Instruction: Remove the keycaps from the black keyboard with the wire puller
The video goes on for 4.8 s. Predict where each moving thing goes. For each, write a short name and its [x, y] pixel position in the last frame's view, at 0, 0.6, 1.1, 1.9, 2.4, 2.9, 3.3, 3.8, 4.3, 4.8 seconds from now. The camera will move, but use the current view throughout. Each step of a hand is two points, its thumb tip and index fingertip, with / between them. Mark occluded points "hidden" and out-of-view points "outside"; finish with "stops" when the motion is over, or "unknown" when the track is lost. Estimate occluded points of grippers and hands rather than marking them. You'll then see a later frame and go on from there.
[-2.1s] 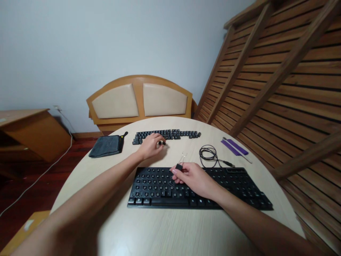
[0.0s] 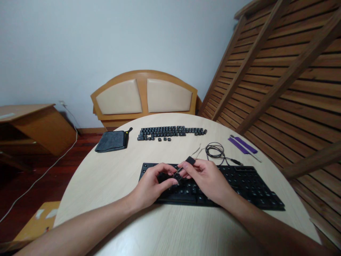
black keycap: [177, 177] [180, 185] [181, 186] [180, 183] [180, 183] [163, 150] [142, 132] [144, 133] stops
left hand: [177, 180]/[176, 173] [179, 187]/[183, 179] [179, 191]/[182, 183] [179, 187]/[183, 181] [179, 186]/[185, 182] [162, 154]/[165, 148] [147, 132]/[148, 129] [148, 133]/[148, 132] [148, 134]/[150, 132] [149, 135]/[151, 134]
right hand: [181, 163]/[179, 172] [184, 165]/[185, 178] [183, 165]/[186, 180] [182, 164]/[181, 177] [182, 163]/[180, 175] [181, 158]/[178, 165] stops

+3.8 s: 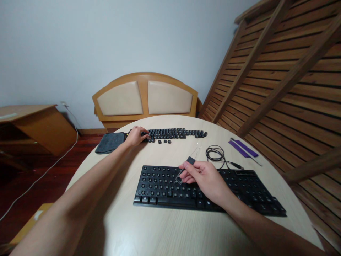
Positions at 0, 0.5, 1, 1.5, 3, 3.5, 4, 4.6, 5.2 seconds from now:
left hand: [148, 135]/[148, 134] [148, 136]/[151, 134] [149, 137]/[151, 136] [148, 137]/[151, 135] [148, 137]/[151, 137] [148, 138]/[151, 138] [148, 137]/[149, 136] [145, 142]/[148, 140] [159, 144]/[160, 141]

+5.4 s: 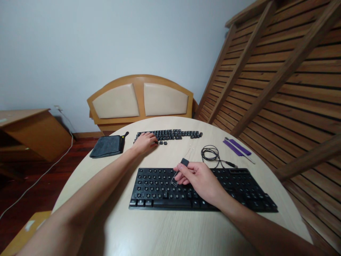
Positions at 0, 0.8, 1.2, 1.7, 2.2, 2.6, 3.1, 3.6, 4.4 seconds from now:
wire keycap puller with black handle: [184, 163] [173, 178] [165, 188] [172, 172] [178, 167] [178, 166] [178, 166] [179, 165] [181, 165]
black keycap: hidden hidden hidden hidden [167, 182] [168, 182] [169, 185] [171, 186] [152, 142]
left hand: [156, 144]/[157, 143] [156, 170]/[163, 164] [162, 203]/[167, 183] [167, 197]/[166, 190] [169, 187]/[168, 180] [169, 186]/[170, 179] [170, 188]/[174, 184] [169, 187]/[173, 184] [152, 144]/[154, 142]
right hand: [176, 164]/[173, 172] [166, 181]/[165, 187] [161, 191]/[164, 195] [166, 176]/[166, 184] [170, 168]/[169, 175] [170, 167]/[170, 175] [170, 168]/[169, 176] [171, 167]/[169, 174] [172, 167]/[172, 174]

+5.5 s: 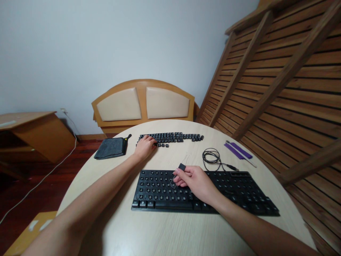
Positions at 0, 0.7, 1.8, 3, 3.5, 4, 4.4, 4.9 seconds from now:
wire keycap puller with black handle: [182, 167] [181, 167] [182, 164] [181, 182] [184, 175] [186, 172] [187, 171] [189, 169]
black keyboard: [202, 191] [202, 191] [202, 191] [189, 191] stops
black keycap: hidden hidden hidden hidden [173, 190] [175, 188] [177, 192] [183, 194]
left hand: [155, 146]/[157, 144] [156, 146]/[158, 144] [171, 194]/[172, 171] [174, 201]/[174, 191] [176, 196]/[175, 192] [174, 192]/[177, 185] [177, 194]/[182, 189] [182, 195]/[186, 192]
right hand: [172, 169]/[173, 177] [172, 169]/[173, 177] [175, 166]/[175, 172] [177, 186]/[179, 192] [178, 175]/[180, 182] [179, 173]/[178, 179] [180, 172]/[179, 179] [182, 169]/[181, 177]

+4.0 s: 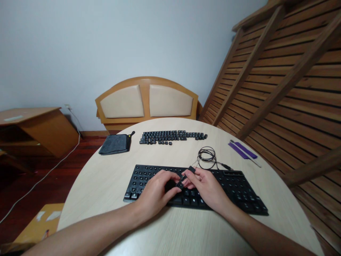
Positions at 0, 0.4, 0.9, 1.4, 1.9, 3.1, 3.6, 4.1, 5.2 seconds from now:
wire keycap puller with black handle: [191, 170] [191, 169] [194, 167] [194, 167] [193, 169] [193, 170] [198, 165] [194, 171] [188, 184]
black keycap: [180, 185] [182, 189] [188, 191] [177, 140] [176, 142] stops
left hand: [179, 189]/[181, 182] [182, 190]/[187, 186] [187, 192]/[190, 189] [178, 142]/[179, 140] [175, 143]/[175, 143] [174, 143]/[174, 142] [185, 177]/[184, 168] [185, 195]/[187, 177] [189, 186]/[191, 186]
right hand: [184, 170]/[182, 177] [185, 169]/[183, 176] [187, 167]/[185, 174] [187, 167]/[185, 175] [185, 169]/[185, 177] [186, 169]/[185, 177] [191, 165]/[191, 173] [187, 173]/[187, 178] [186, 197]/[187, 196]

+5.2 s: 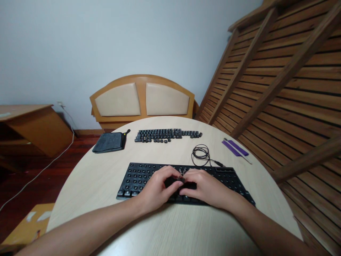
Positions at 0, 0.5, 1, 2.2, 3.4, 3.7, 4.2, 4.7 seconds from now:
wire keycap puller with black handle: [182, 180] [178, 174] [178, 175] [170, 166] [169, 169] stops
black keycap: hidden hidden hidden [176, 182] [176, 139] [173, 139] [168, 139] [166, 139]
left hand: [182, 182]/[184, 181] [181, 178]/[179, 182] [182, 178]/[180, 182] [175, 169]/[171, 173] stops
right hand: [179, 192]/[181, 192] [180, 193]/[181, 190] [182, 191]/[182, 189] [178, 185]/[175, 181] [177, 140]/[173, 139] [176, 140]/[171, 138] [166, 141]/[166, 140] [163, 141]/[164, 139]

